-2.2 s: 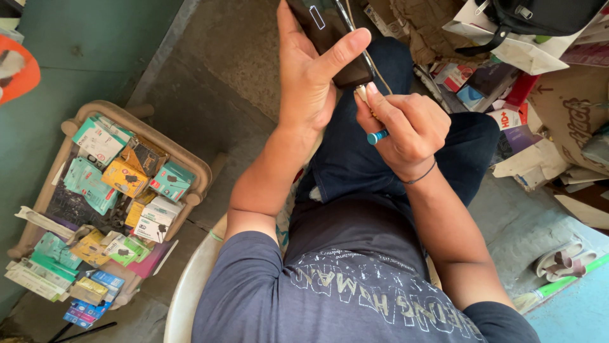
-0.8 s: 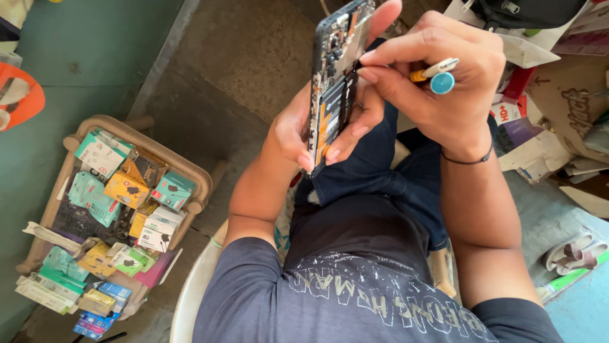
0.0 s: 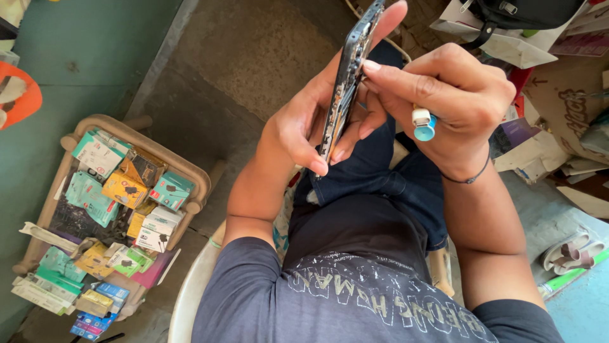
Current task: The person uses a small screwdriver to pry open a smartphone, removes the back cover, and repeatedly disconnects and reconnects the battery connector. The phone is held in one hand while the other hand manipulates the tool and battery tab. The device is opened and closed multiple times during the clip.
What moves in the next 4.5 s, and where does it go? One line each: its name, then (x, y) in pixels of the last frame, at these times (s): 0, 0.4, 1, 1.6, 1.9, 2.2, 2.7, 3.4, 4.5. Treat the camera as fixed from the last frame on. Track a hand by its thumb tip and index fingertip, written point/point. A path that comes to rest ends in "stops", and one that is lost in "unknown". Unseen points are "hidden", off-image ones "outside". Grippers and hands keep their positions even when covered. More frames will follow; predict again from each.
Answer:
black smartphone with exposed back: (346, 84) (351, 85) (354, 83) (346, 94) (351, 95) (353, 92) (360, 95) (321, 75) (311, 62)
small blue-capped screwdriver: (424, 131) (467, 72) (463, 56) (453, 191) (439, 195) (421, 198) (441, 189) (434, 82) (390, 178)
white charging cable with yellow-wrapped plug: (421, 117) (440, 76) (432, 81) (461, 206) (445, 211) (426, 215) (444, 206) (409, 97) (354, 149)
left hand: (327, 168)/(388, 25) (328, 174)/(390, 25) (332, 173)/(391, 28) (322, 176)/(398, 31) (325, 178)/(397, 37) (327, 179)/(394, 35) (329, 182)/(400, 43) (294, 147)/(376, 15) (301, 88)/(333, 31)
right hand: (382, 83)/(379, 62) (373, 85)/(384, 66) (365, 86)/(373, 69) (402, 206)/(407, 159) (388, 223)/(404, 168) (364, 223)/(399, 168) (389, 196)/(424, 144) (421, 85)/(411, 91) (348, 146)/(363, 140)

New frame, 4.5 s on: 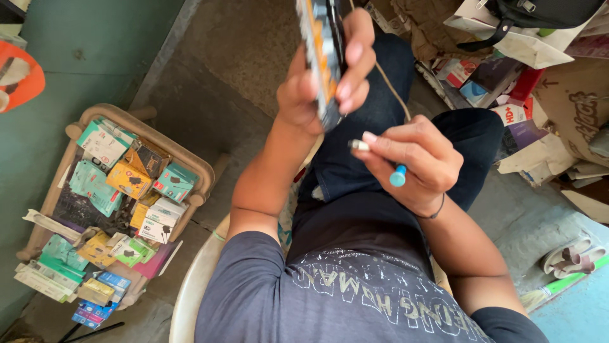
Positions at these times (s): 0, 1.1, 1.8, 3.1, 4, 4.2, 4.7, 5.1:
black smartphone with exposed back: (324, 55) (331, 34) (350, 36) (422, 111) (422, 152) (423, 153) (437, 158) (421, 150)
small blue-capped screwdriver: (399, 176) (396, 119) (431, 98) (456, 108) (458, 144) (459, 145) (456, 143) (453, 141)
white charging cable with yellow-wrapped plug: (363, 146) (372, 102) hidden (404, 67) (425, 66) (426, 67) (439, 71) (419, 69)
left hand: (313, 82)/(347, 25) (353, 41)/outside (398, 70)/outside (396, 122)/(390, 75) (405, 162)/(413, 156) (407, 164)/(414, 161) (406, 166)/(414, 164) (405, 157)/(412, 157)
right hand: (357, 143)/(373, 137) (362, 97)/(381, 101) (375, 104)/(407, 83) (405, 109)/(423, 81) (413, 107)/(432, 104) (414, 108)/(432, 106) unknown

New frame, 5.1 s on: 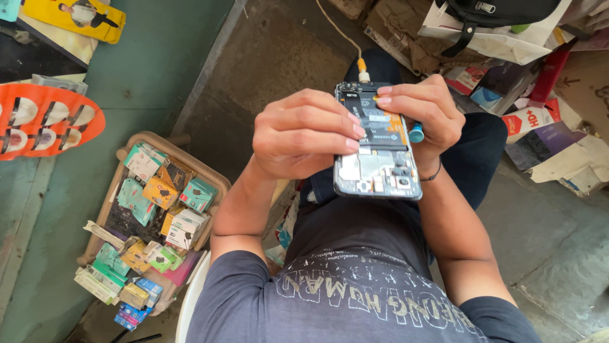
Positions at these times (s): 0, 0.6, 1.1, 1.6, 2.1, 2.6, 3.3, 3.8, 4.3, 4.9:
black smartphone with exposed back: (376, 141) (362, 85) (357, 78) (355, 74) (353, 66) (353, 65) (343, 76) (351, 124) (348, 130) (329, 86)
small blue-capped screwdriver: (416, 134) (402, 106) (401, 102) (400, 99) (400, 94) (401, 87) (393, 111) (397, 147) (393, 150) (385, 123)
white charging cable with yellow-wrapped plug: (363, 70) (303, 42) (298, 31) (343, 128) (344, 140) (348, 146) (373, 106) (398, 66) (391, 72) (300, 34)
left hand: (353, 145)/(352, 142) (343, 98)/(330, 80) (340, 85)/(328, 71) (336, 76)/(327, 63) (335, 64)/(329, 42) (331, 55)/(331, 47) (347, 94)/(335, 48) (348, 148)/(338, 127) (346, 155)/(339, 142) (344, 97)/(335, 72)
right hand: (373, 108)/(386, 98) (352, 105)/(365, 99) (353, 107)/(366, 102) (353, 107)/(365, 101) (354, 103)/(365, 103) (359, 98)/(366, 97) (371, 95)/(376, 88) (396, 104)/(385, 101) (390, 107)/(380, 105) (347, 112)/(362, 108)

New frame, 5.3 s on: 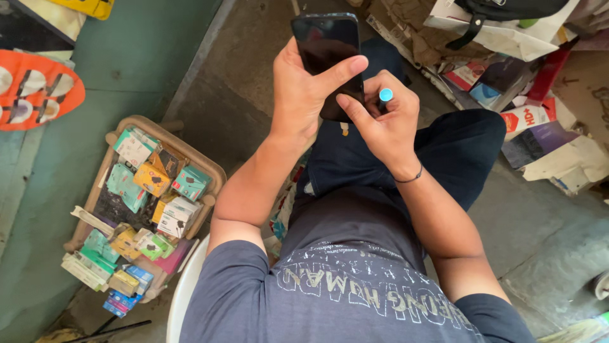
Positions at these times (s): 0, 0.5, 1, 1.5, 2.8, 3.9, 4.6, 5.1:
black smartphone with exposed back: (333, 59) (333, 60) (326, 54) (328, 48) (281, 30) (283, 37) (287, 33) (292, 32)
small blue-capped screwdriver: (384, 98) (384, 84) (385, 104) (379, 110) (382, 125) (336, 98) (335, 99) (339, 104)
white charging cable with yellow-wrapped plug: (344, 129) (349, 130) (347, 116) (354, 106) (357, 113) (326, 81) (327, 79) (330, 83)
left hand: (359, 65)/(342, 43) (353, 47)/(339, 36) (337, 28)/(324, 21) (338, 20)/(327, 14) outside outside outside outside
right hand: (341, 98)/(363, 102) (350, 92)/(363, 95) (360, 101)/(363, 102) (354, 109)/(358, 106) (354, 114)/(359, 114) (327, 85)/(329, 80) stops

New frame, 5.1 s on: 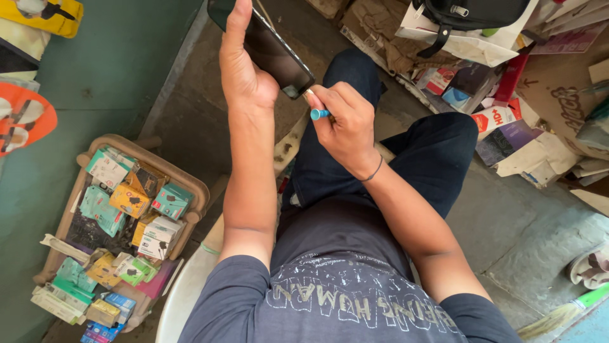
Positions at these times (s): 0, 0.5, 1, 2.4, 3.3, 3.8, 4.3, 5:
black smartphone with exposed back: (269, 46) (277, 45) (285, 42) (341, 124) (344, 152) (342, 156) (350, 178) (324, 70)
small blue-capped screwdriver: (320, 114) (325, 114) (330, 113) (383, 117) (406, 178) (401, 180) (369, 130) hidden
white charging cable with yellow-wrapped plug: (310, 94) (316, 92) (321, 91) (277, 54) (333, 68) (329, 71) (337, 85) (272, 26)
left hand: (240, 9)/(245, 4) (249, 8)/(249, 3) (260, 7)/(256, 1) (365, 118)/(335, 101) (335, 173)/(332, 165) (341, 176)/(330, 171) (343, 201)/(336, 201) (321, 78)/(305, 66)
right hand: (310, 95)/(311, 89) (316, 93)/(317, 86) (323, 93)/(322, 86) (347, 103)/(355, 95) (363, 138)/(374, 137) (363, 142)/(370, 141) (341, 119)/(339, 108) (320, 117)/(326, 98)

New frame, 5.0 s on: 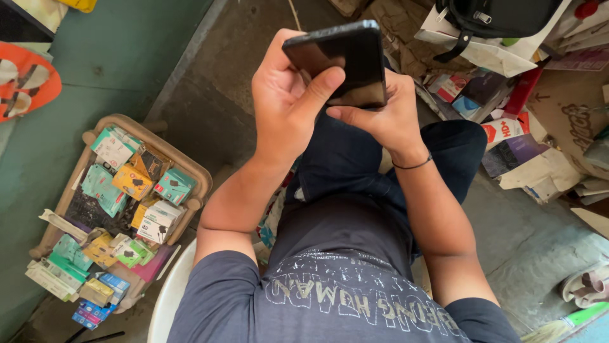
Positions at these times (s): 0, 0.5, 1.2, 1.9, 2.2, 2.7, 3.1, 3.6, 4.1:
black smartphone with exposed back: (343, 65) (346, 57) (345, 56) (343, 57) (342, 56) (345, 60) (358, 62) (381, 92) (381, 130)
small blue-capped screwdriver: hidden hidden hidden hidden hidden (400, 67) (405, 71) (427, 87) (433, 134)
white charging cable with yellow-wrapped plug: (295, 16) (296, 11) (292, 12) (292, 14) (290, 14) (350, 120) (288, 22) (341, 78) (363, 59)
left hand: (341, 72)/(325, 59) (345, 63)/(329, 54) (343, 61)/(331, 49) (341, 62)/(330, 50) (340, 61)/(329, 47) (343, 61)/(332, 51) (353, 76)/(341, 58) (363, 111)/(345, 67) (349, 149)/(350, 129)
right hand: (333, 113)/(341, 94) (332, 112)/(339, 95) (329, 113)/(337, 94) (330, 113)/(337, 94) (330, 113)/(336, 93) (361, 89)/(368, 68) (350, 88)/(376, 80) (371, 86)/(386, 78) (386, 112)/(397, 104)

